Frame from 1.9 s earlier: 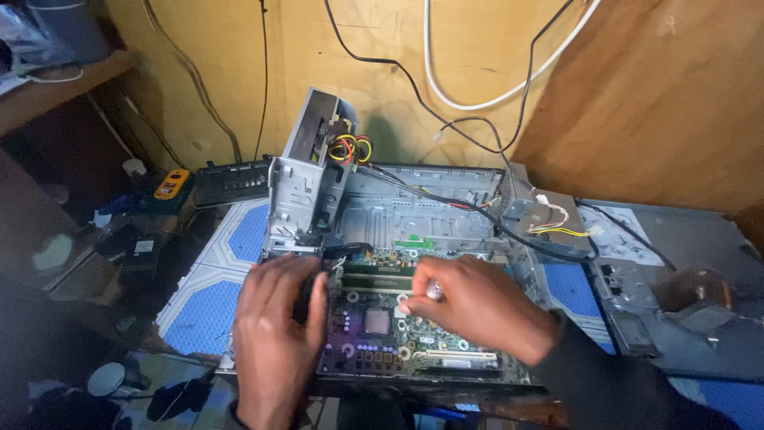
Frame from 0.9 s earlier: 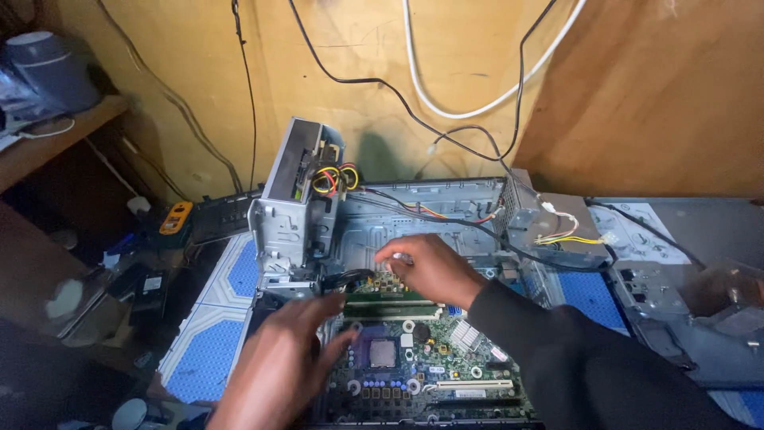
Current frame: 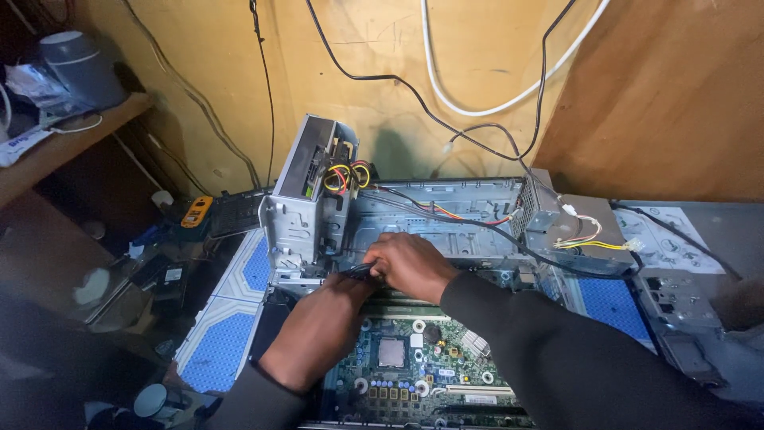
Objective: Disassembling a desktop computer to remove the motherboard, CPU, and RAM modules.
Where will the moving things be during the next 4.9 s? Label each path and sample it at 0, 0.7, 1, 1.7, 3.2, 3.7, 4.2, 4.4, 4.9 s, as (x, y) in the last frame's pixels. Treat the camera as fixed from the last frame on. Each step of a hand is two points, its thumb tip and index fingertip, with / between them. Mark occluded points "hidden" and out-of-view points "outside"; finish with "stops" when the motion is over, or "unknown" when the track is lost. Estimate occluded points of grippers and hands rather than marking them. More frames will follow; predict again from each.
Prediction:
left hand: (353, 311)/(372, 288) (363, 313)/(372, 306) (360, 312)/(374, 310) (366, 312)/(373, 304) (364, 325)/(367, 306) (355, 320)/(364, 313) (358, 316)/(372, 308) stops
right hand: (376, 271)/(369, 265) (384, 273)/(384, 269) (386, 277)/(386, 272) (383, 274)/(387, 268) (375, 283)/(375, 270) (374, 282)/(384, 275) (380, 269)/(376, 265) stops

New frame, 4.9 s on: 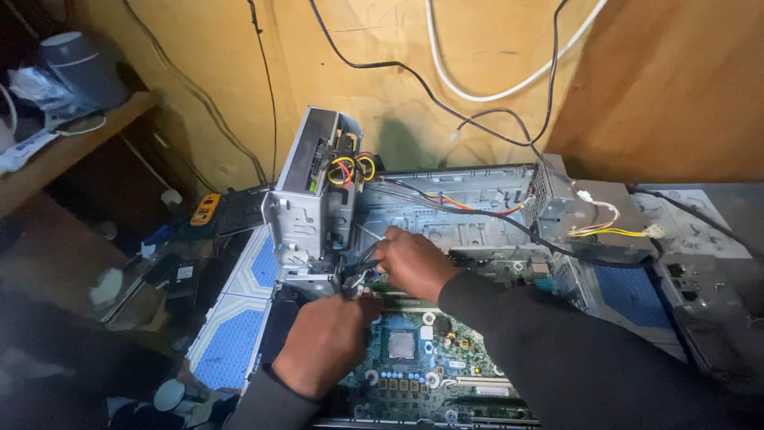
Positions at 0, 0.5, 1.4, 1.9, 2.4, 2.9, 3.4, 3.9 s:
right hand: (385, 270)/(388, 266) (376, 258)/(386, 258) (374, 278)/(382, 270) (363, 285)/(375, 279) (374, 259)/(389, 267) (370, 288)/(366, 274) (371, 276)/(377, 277) (370, 277)/(376, 274)

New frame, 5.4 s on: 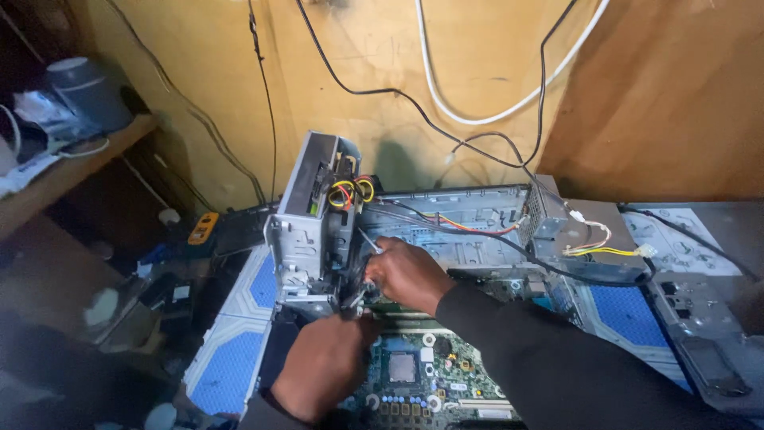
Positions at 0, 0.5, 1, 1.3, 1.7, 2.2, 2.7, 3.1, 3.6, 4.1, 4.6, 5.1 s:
small screwdriver with clear handle: (372, 244) (379, 246) (380, 247) (373, 249) (373, 248) (369, 251) (368, 251) (487, 330) (570, 268) (653, 206) (439, 294) (393, 285)
left hand: (360, 344)/(372, 330) (362, 345)/(374, 328) (364, 349)/(374, 332) (359, 349)/(374, 330) (364, 347)/(375, 328) (360, 348)/(375, 333) (356, 354)/(369, 326) (373, 358)/(375, 329) (378, 357)/(365, 348) (375, 357)/(373, 334) (377, 352)/(369, 344) (371, 369)/(352, 367)
right hand: (378, 277)/(372, 280) (377, 282)/(390, 285) (376, 288)/(381, 281) (372, 275)/(386, 281) (379, 279)/(388, 283) (372, 289)/(376, 287) (378, 294)/(384, 291) (472, 342)/(468, 327) (649, 256)/(653, 258) (603, 222)/(599, 213) (420, 310)/(413, 293) (391, 286)/(383, 291)

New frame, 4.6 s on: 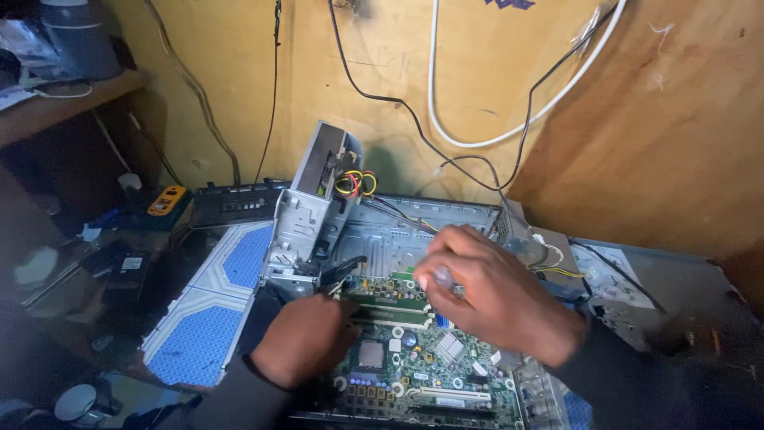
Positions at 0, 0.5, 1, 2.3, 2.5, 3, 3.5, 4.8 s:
small screwdriver with clear handle: (443, 277) (374, 275) (363, 277) (366, 253) (369, 247) hidden hidden hidden
left hand: (356, 332)/(348, 325) (344, 349)/(325, 346) (351, 346)/(354, 321) (352, 289)/(354, 279) (334, 267)/(331, 258) (315, 260)/(309, 256) (320, 258)/(312, 253) (322, 266)/(318, 260)
right hand: (425, 288)/(418, 274) (372, 275)/(363, 279) (355, 285)/(354, 279) (354, 259)/(354, 257) (355, 251)/(361, 248) (363, 254)/(355, 248) (365, 266)/(356, 259) (366, 270)/(367, 261)

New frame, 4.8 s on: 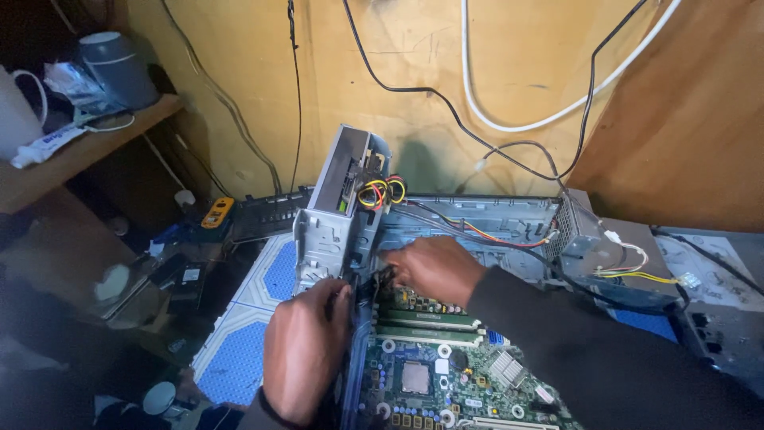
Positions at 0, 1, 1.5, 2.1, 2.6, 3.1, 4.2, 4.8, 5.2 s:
green motherboard: (455, 375) (450, 374) (449, 371) (446, 377) (451, 376) (458, 377) (426, 317) (428, 343) (433, 351)
left hand: (345, 291)/(341, 282) (342, 296)/(342, 293) (344, 299)/(345, 296) (358, 323)/(355, 315) (350, 330)/(356, 314) (386, 312)/(397, 284) (386, 280)/(382, 284) (391, 276)/(384, 282) (388, 277)/(384, 276)
right hand: (401, 284)/(401, 273) (439, 341)/(442, 316) (436, 336)/(448, 319) (438, 340)/(441, 317) (443, 344)/(454, 320) (447, 342)/(454, 321) (446, 336)/(441, 310) (444, 351)/(447, 323) (446, 352)/(448, 322)

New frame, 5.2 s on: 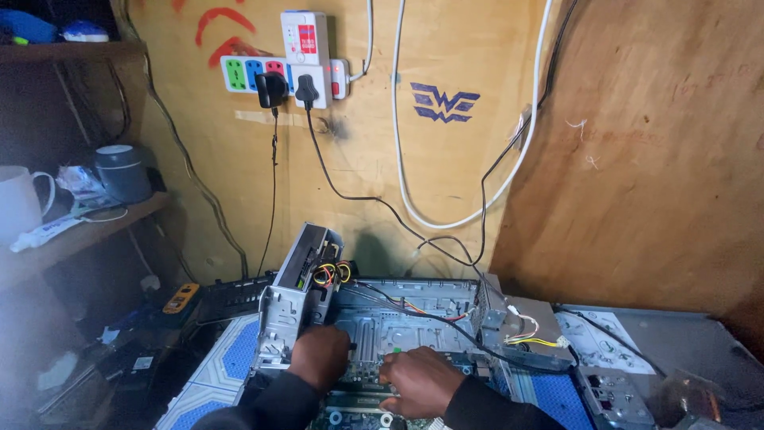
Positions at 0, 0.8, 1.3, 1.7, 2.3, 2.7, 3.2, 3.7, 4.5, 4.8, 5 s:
green motherboard: (377, 414) outside outside outside outside outside (390, 425) (389, 424) stops
black front-panel cable bundle: hidden (344, 327) (345, 333) hidden hidden hidden hidden hidden (329, 358) stops
left hand: (342, 349)/(339, 350) (344, 342)/(341, 347) (353, 351)/(343, 345) (370, 399)/(373, 358) (379, 408)/(373, 382) (374, 393)/(373, 380) (372, 389)/(372, 372) (371, 390)/(371, 371) outside/(283, 423) outside outside
right hand: (387, 412)/(390, 386) (380, 412)/(391, 390) (373, 416)/(390, 398) (382, 405)/(392, 397) (380, 399)/(391, 383) (391, 384)/(396, 378) outside outside outside outside outside

